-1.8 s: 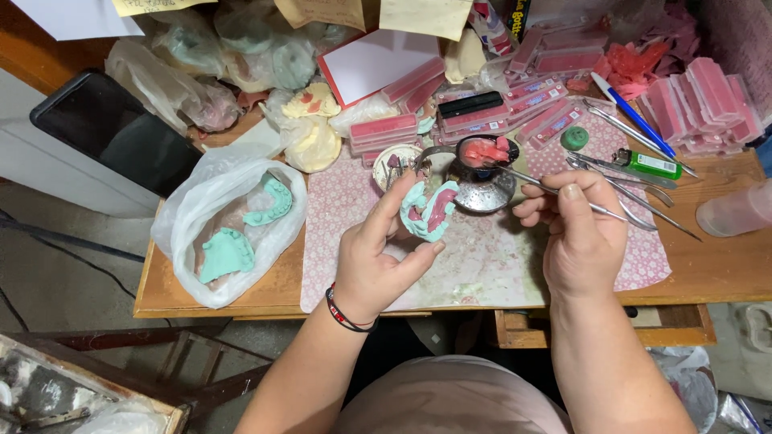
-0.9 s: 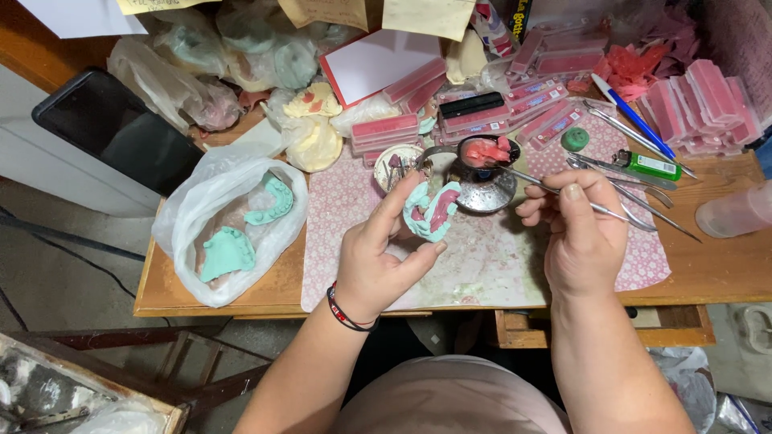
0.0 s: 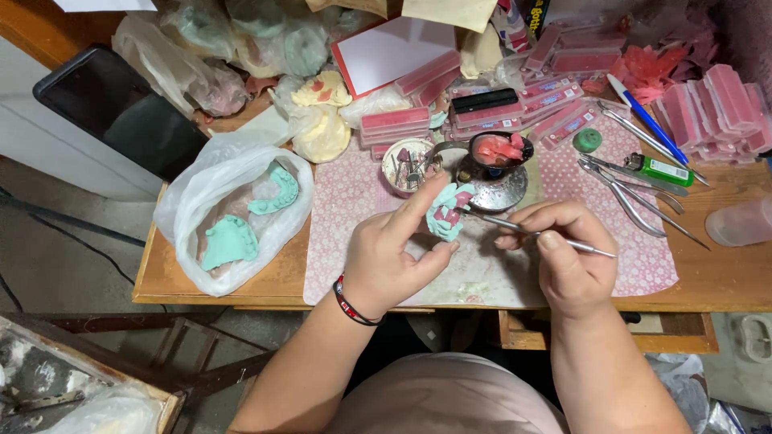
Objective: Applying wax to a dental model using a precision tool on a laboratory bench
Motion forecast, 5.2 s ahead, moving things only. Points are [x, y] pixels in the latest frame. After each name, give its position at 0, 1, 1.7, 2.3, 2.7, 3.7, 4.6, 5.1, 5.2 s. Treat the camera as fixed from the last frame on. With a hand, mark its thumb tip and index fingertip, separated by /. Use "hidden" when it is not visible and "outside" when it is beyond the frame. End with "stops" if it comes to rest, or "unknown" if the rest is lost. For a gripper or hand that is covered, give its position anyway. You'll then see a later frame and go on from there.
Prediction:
metal wax carving tool: [538, 234] [537, 237] [535, 248] [539, 246] [542, 251] [573, 192] [534, 244] [531, 256] [537, 253]
left hand: [449, 240]/[440, 181] [447, 246]/[447, 186] [450, 246]/[458, 187] [451, 246]/[456, 183] [452, 245]/[453, 181] [451, 242]/[440, 181] stops
right hand: [544, 237]/[530, 229] [534, 242]/[521, 233] [526, 251]/[513, 248] [538, 246]/[521, 243] [541, 254]/[524, 246] [589, 184]/[566, 182] [535, 248]/[516, 239] [535, 263]/[515, 256] [541, 257]/[522, 249]

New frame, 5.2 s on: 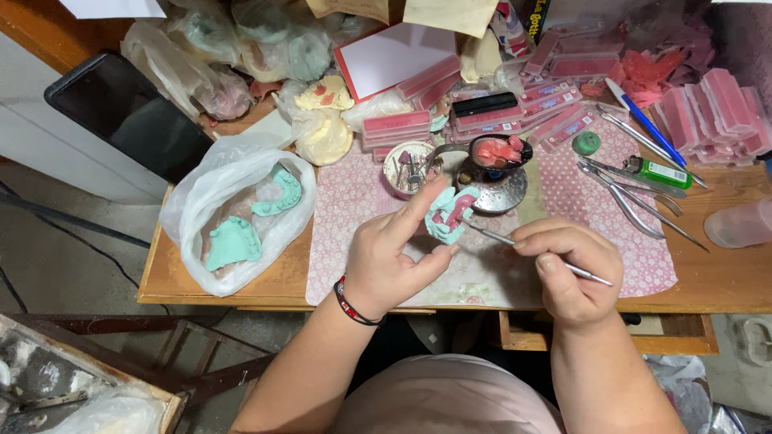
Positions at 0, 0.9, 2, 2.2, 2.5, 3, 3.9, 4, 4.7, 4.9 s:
green dental model with pink wax: [450, 216] [448, 214] [443, 215] [445, 214] [444, 214] [445, 213] [444, 215] [443, 215] [436, 219] [432, 218]
metal wax carving tool: [537, 254] [573, 191] [533, 246] [529, 252] [537, 244] [538, 246] [524, 257] [527, 254] [586, 194] [576, 193]
left hand: [450, 244]/[442, 180] [452, 247]/[435, 182] [445, 247]/[426, 186] [444, 248]/[426, 187] [444, 247]/[427, 183] [446, 246]/[429, 180] [447, 247]/[430, 189] [448, 247]/[429, 190] [454, 248]/[415, 214] [452, 246]/[415, 212]
right hand: [541, 258]/[522, 251] [594, 185]/[568, 181] [541, 254]/[520, 246] [532, 260]/[513, 253] [541, 250]/[522, 244] [542, 255]/[525, 247] [532, 265]/[513, 254] [534, 260]/[516, 251] [605, 186]/[580, 183] [595, 185]/[573, 184]

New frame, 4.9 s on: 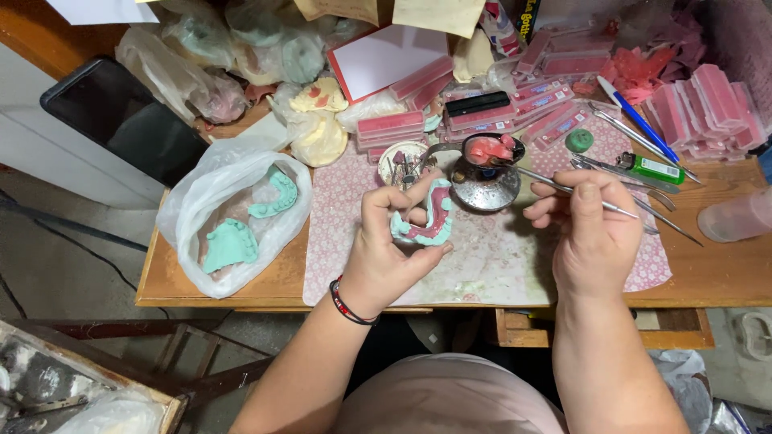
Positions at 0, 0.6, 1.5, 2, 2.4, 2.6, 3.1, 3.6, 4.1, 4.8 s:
metal wax carving tool: [567, 189] [559, 231] [502, 258] [511, 246] [579, 201] [572, 192] [572, 206] [509, 251] [501, 257] [492, 260]
left hand: [445, 245]/[408, 211] [446, 246]/[424, 175] [443, 244]/[416, 175] [445, 244]/[423, 173] [433, 243]/[420, 168] [435, 243]/[416, 167] [436, 244]/[426, 181] [440, 244]/[421, 178] [435, 242]/[418, 177] [428, 242]/[417, 176]
right hand: [586, 181]/[565, 180] [575, 233]/[547, 224] [508, 269]/[490, 256] [520, 257]/[506, 244] [592, 200]/[568, 195] [592, 181]/[569, 180] [589, 201]/[564, 195] [518, 258]/[497, 252] [513, 264]/[497, 255] [498, 271]/[485, 261]

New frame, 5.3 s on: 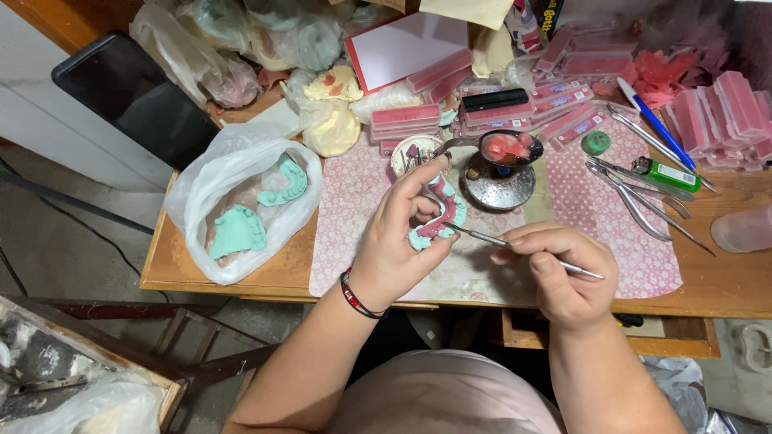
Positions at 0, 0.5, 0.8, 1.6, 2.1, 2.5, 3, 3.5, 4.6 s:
green dental model with pink wax: [442, 215] [441, 215] [442, 216] [445, 224] [445, 226] [446, 226] [448, 228] [447, 230] [442, 217]
metal wax carving tool: [523, 250] [524, 250] [571, 229] [581, 222] [523, 241] [520, 246] [523, 249] [526, 241] [528, 238]
left hand: [447, 235]/[435, 167] [447, 234]/[436, 167] [445, 235]/[439, 169] [446, 236]/[453, 178] [444, 232]/[463, 176] [444, 233]/[466, 178] [446, 239]/[473, 180] [444, 240]/[473, 177] [446, 232]/[441, 167]
right hand: [530, 259]/[512, 250] [530, 259]/[511, 252] [591, 235]/[564, 222] [593, 220]/[565, 211] [525, 246]/[509, 243] [524, 249]/[508, 246] [524, 256]/[508, 252] [531, 248]/[514, 245] [546, 240]/[521, 236]

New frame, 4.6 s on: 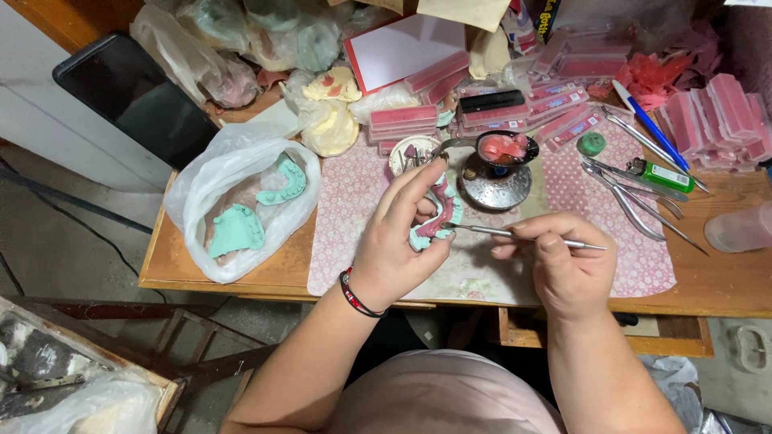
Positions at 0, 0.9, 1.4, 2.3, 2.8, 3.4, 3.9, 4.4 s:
green dental model with pink wax: [439, 216] [438, 214] [438, 214] [436, 210] [441, 204] [462, 206] stops
metal wax carving tool: [523, 236] [509, 249] [511, 248] [584, 207] [606, 191] [583, 186] [585, 186] [557, 220]
left hand: [443, 231]/[438, 166] [439, 234]/[431, 164] [439, 234]/[432, 164] [452, 242]/[431, 164] [446, 233]/[425, 183] [439, 228]/[432, 168] [436, 228]/[432, 170] [448, 234]/[453, 183]
right hand: [542, 239]/[517, 234] [517, 261]/[497, 243] [522, 259]/[503, 250] [602, 224]/[587, 206] [609, 186]/[602, 182] [589, 178]/[580, 174] [615, 187]/[595, 182] [565, 216]/[549, 211]

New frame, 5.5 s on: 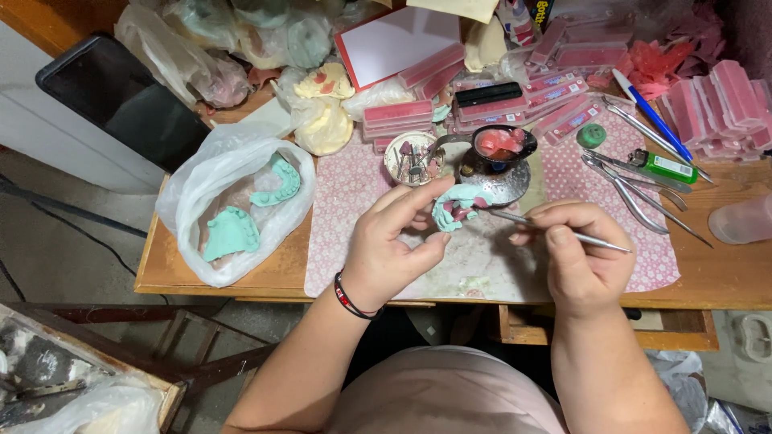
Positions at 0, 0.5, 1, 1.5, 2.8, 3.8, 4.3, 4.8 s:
metal wax carving tool: [555, 230] [552, 240] [561, 239] [577, 181] [567, 229] [569, 229] [567, 231] [567, 242]
left hand: [445, 233]/[445, 183] [438, 236]/[454, 192] [434, 234]/[452, 192] [433, 224]/[435, 178] [436, 233]/[447, 193] stops
right hand: [553, 230]/[538, 224] [551, 243]/[536, 235] [562, 241]/[546, 232] [587, 173]/[571, 169] [579, 225]/[559, 223] [584, 227]/[563, 223] [582, 230]/[563, 226] [583, 245]/[564, 236]

